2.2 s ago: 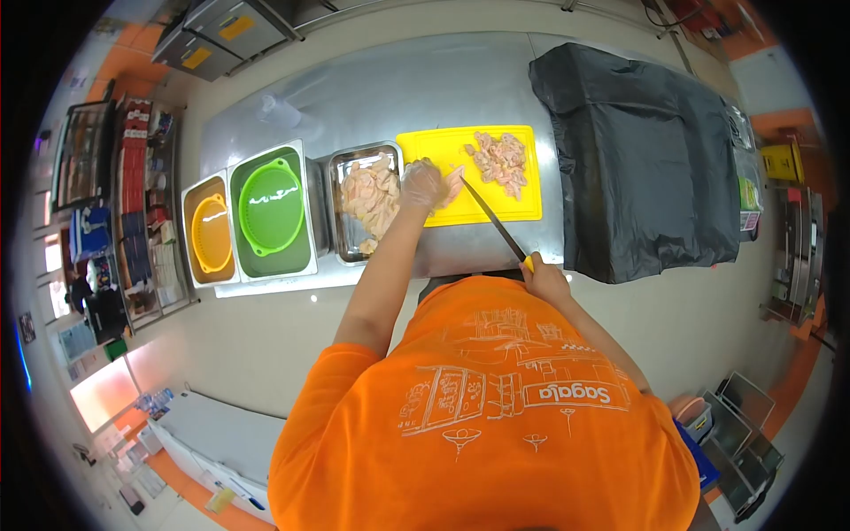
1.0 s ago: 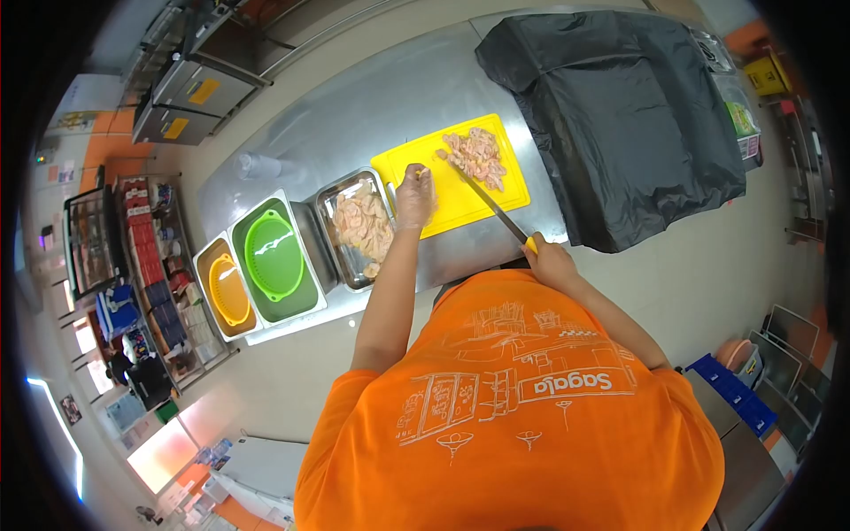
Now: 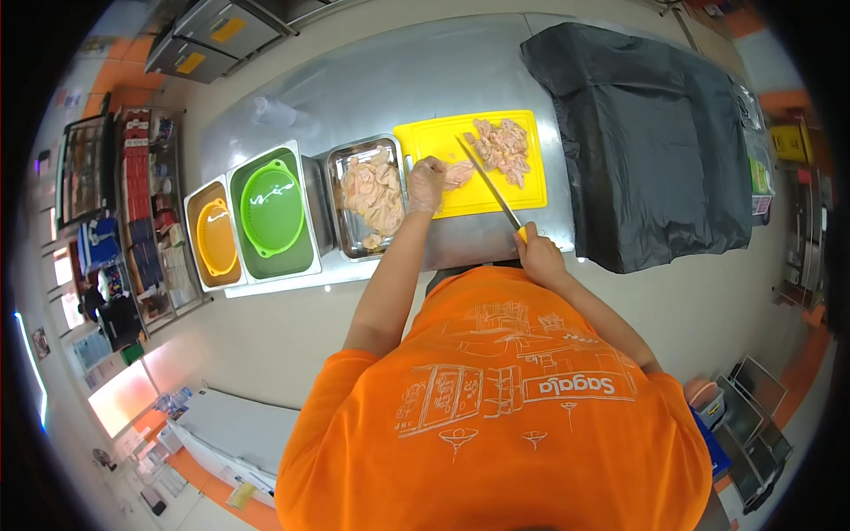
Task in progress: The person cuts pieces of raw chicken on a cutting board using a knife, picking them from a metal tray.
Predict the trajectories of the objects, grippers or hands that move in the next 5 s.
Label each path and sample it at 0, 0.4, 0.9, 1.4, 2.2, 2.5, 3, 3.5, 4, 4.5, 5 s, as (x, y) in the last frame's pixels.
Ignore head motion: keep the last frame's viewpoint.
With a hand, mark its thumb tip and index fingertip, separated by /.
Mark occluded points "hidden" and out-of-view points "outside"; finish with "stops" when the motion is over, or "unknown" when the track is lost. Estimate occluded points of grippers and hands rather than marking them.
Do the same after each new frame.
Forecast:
yellow-handled knife: (494, 191) (495, 188) (486, 190) (475, 187) (485, 191) (494, 171) (485, 175) (493, 180) (509, 182) (495, 191) (511, 179)
left hand: (442, 171)/(441, 167) (441, 168)/(437, 158) (461, 183)/(438, 159) (454, 186)/(426, 162) (453, 185)/(426, 163) (446, 181)/(423, 162) (441, 182)/(431, 181) (435, 172)/(433, 171) (471, 159)/(462, 160) (458, 191)/(441, 194) (459, 158)/(456, 157)
right hand: (517, 238)/(528, 236) (514, 231)/(525, 231) (508, 235)/(521, 232) (497, 229)/(514, 225) (507, 228)/(522, 224) (510, 213)/(523, 210) (504, 216)/(518, 211) (513, 222)/(524, 218) (525, 230)/(536, 228) (517, 236)/(528, 234) (528, 227)/(539, 226)

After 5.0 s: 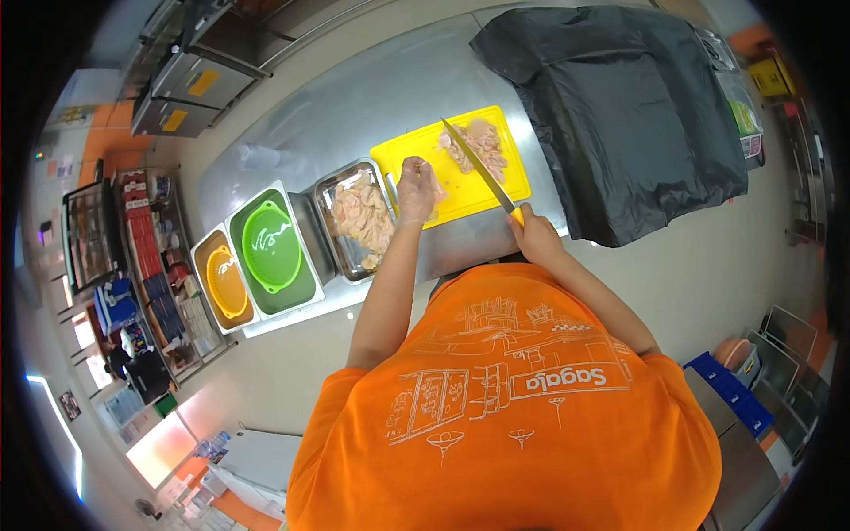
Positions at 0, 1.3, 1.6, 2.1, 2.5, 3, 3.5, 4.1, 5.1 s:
yellow-handled knife: (486, 177) (464, 191) (462, 187) (490, 195) (473, 201) (450, 187) (473, 198) (485, 192) (486, 175)
large raw chicken piece: (434, 190) (441, 191) (437, 194) (448, 177) (440, 194) (437, 195) hidden hidden (438, 174)
left hand: (431, 167)/(429, 166) (436, 201)/(430, 203) (430, 196)/(425, 199) (438, 171)/(435, 170) (441, 191)/(433, 197) (443, 191)/(432, 205) (440, 187)/(425, 197) (451, 197)/(450, 193) (444, 168)/(443, 172)
right hand: (512, 220)/(524, 216) (489, 225)/(503, 216) (492, 222)/(506, 215) (515, 234)/(528, 229) (505, 240)/(518, 233) (480, 221)/(494, 213) (505, 230)/(516, 220) (513, 227)/(524, 222) (512, 220)/(525, 217)

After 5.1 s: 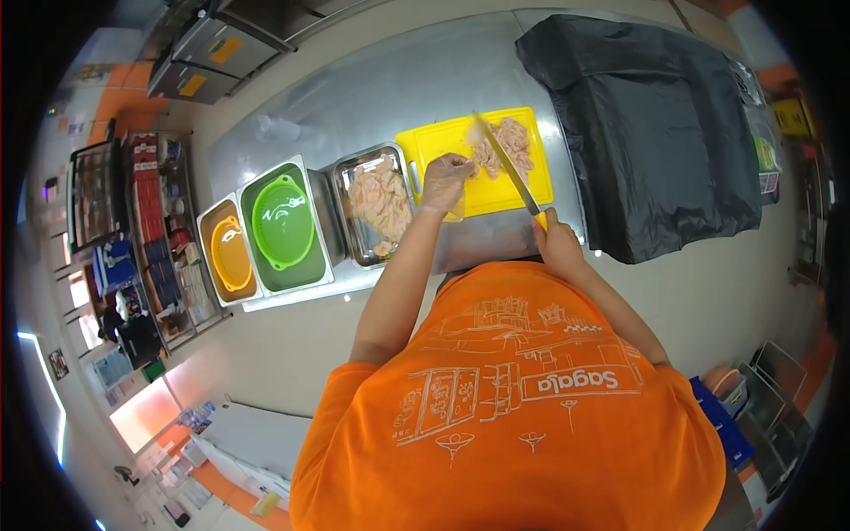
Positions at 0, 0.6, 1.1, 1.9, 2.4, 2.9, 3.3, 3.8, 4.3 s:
yellow-handled knife: (514, 175) (503, 203) (492, 204) (481, 193) (522, 173) (497, 200) (509, 186) stops
large raw chicken piece: (466, 169) (461, 188) (461, 188) (453, 193) (471, 168) hidden hidden hidden hidden
small raw chicken piece: (384, 248) (384, 248) (384, 248) (384, 248) (384, 248) (384, 248) (375, 245) (368, 234) (459, 184)
left hand: (473, 163)/(471, 167) (457, 192)/(454, 198) (456, 199)/(450, 207) (454, 201)/(449, 210) (486, 173)/(471, 164) (421, 251)/(413, 246) (385, 245)/(381, 247) (367, 236)/(369, 237) (461, 171)/(462, 180)
right hand: (535, 224)/(547, 222) (532, 245)/(543, 241) (524, 240)/(537, 235) (514, 227)/(527, 221) (543, 222)/(557, 220) (525, 236)/(538, 231) (532, 227)/(545, 225) stops

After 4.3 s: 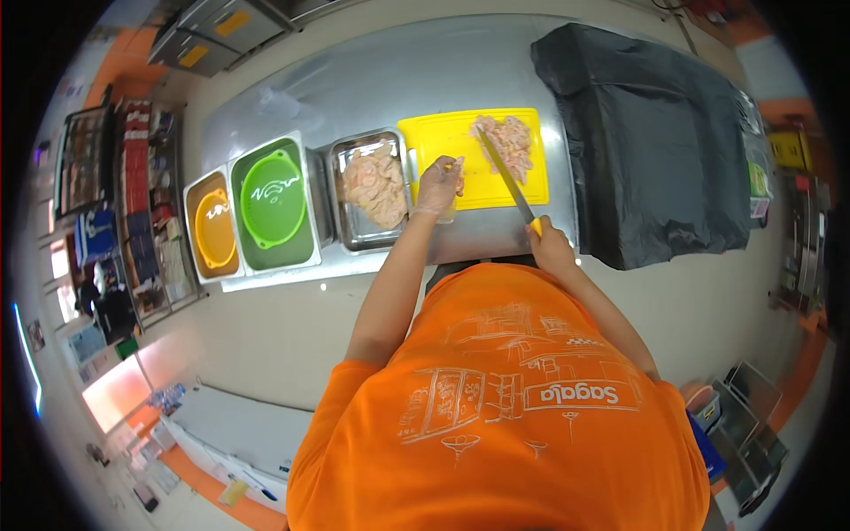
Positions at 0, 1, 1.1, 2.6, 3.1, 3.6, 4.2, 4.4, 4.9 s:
yellow-handled knife: (513, 186) (502, 193) (502, 194) (504, 176) (509, 188) (481, 194) (458, 166) (504, 198) (484, 166)
left hand: (462, 163)/(461, 172) (464, 182)/(454, 192) (459, 185)/(453, 193) (464, 176)/(455, 182) (471, 161)/(463, 175) (465, 177)/(451, 186) (460, 174)/(447, 187) (463, 171)/(453, 178) (446, 183)/(439, 166)
right hand: (529, 228)/(541, 228) (527, 234)/(540, 230) (527, 234)/(540, 229) (524, 219)/(533, 218) (530, 233)/(542, 231) (507, 234)/(521, 232) (485, 203)/(502, 201) (528, 239)/(542, 239) (503, 215)/(514, 205)

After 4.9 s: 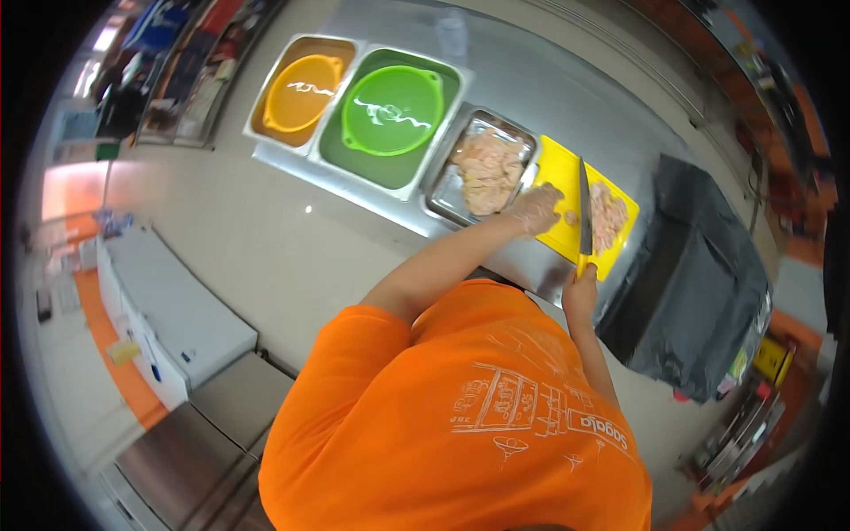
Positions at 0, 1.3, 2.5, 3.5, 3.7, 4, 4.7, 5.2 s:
yellow-handled knife: (586, 223) (559, 219) (579, 208) (578, 225) (574, 229) (571, 232) (563, 221) (561, 222)
left hand: (559, 216)/(559, 199) (463, 260)/(463, 249) (493, 270)/(491, 266) (509, 152)/(513, 150) (515, 162)/(516, 162) (517, 168)/(515, 165) (499, 165)/(494, 162) (489, 159)/(485, 165)
right hand: (574, 270)/(586, 267) (551, 240)/(567, 231) (335, 310)/(316, 277) (563, 280)/(576, 278) (563, 286)/(574, 286) (559, 279)/(568, 284) (554, 271)/(561, 271) (550, 272)/(557, 273)

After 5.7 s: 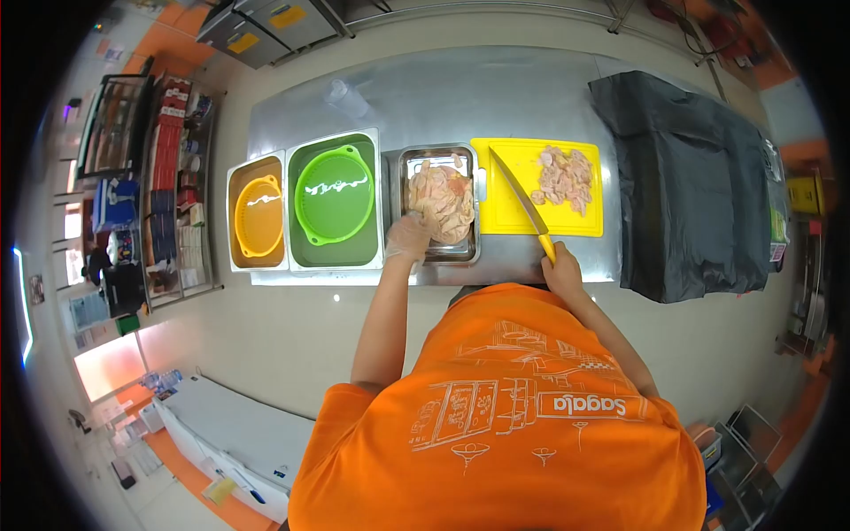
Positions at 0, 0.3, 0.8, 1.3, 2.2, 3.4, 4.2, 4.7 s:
yellow-handled knife: (530, 208) (530, 204) (535, 205) (557, 224) (587, 212) (571, 209) (567, 206) (546, 215)
small raw chicken piece: hidden hidden (423, 185) (414, 178) (540, 192) (535, 187) hidden hidden
left hand: (429, 227)/(422, 229) (422, 179)/(415, 184) (424, 180)/(415, 189) (414, 178)/(413, 177) (544, 190)/(540, 201) (539, 188)/(527, 190) (467, 191)/(459, 185) (437, 195)/(425, 195)
right hand: (547, 258)/(555, 254) (548, 253)/(555, 247) (555, 252)/(562, 248) (577, 263)/(582, 264) (604, 258)/(607, 264) (597, 251)/(597, 243) (591, 253)/(591, 246) (572, 263)/(574, 254)

